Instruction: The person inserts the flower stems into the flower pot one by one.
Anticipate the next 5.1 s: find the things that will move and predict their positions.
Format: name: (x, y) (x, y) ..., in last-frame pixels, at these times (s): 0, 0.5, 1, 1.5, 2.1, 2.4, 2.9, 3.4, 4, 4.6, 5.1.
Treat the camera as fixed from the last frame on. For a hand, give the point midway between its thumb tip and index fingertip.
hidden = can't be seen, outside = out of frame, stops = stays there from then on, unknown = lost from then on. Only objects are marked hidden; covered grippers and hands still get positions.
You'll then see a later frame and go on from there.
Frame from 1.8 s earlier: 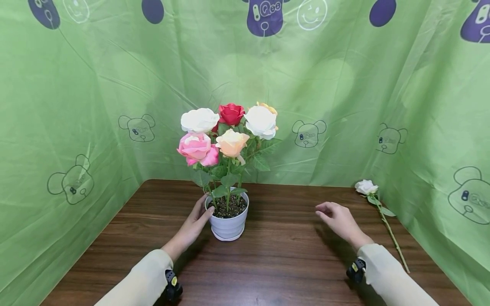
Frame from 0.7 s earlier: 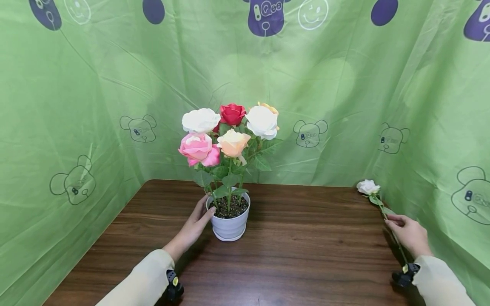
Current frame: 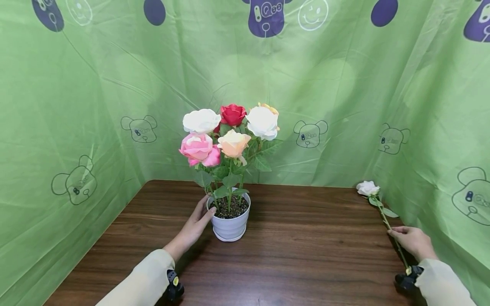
pale pink rose with stem: (380, 207) (379, 207) (379, 198) (380, 184) (373, 171) (362, 166) (344, 156) (330, 146) (309, 139) (285, 137) (267, 146)

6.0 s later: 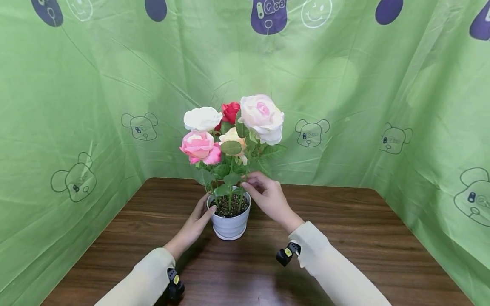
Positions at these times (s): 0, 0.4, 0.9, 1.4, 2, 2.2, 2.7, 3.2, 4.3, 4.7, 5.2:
pale pink rose with stem: (253, 156) (245, 152) (246, 155) (247, 157) (239, 159) (235, 160) (248, 157) (241, 164) (247, 167) (253, 167) (254, 167)
right hand: (242, 184) (238, 184) (237, 189) (237, 192) (235, 194) (235, 195) (239, 198) (236, 199) (234, 197) (237, 198) (244, 201)

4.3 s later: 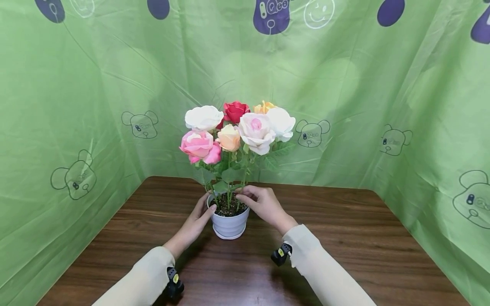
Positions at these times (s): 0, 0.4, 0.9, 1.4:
right hand: (235, 196) (238, 197) (244, 200) (260, 203)

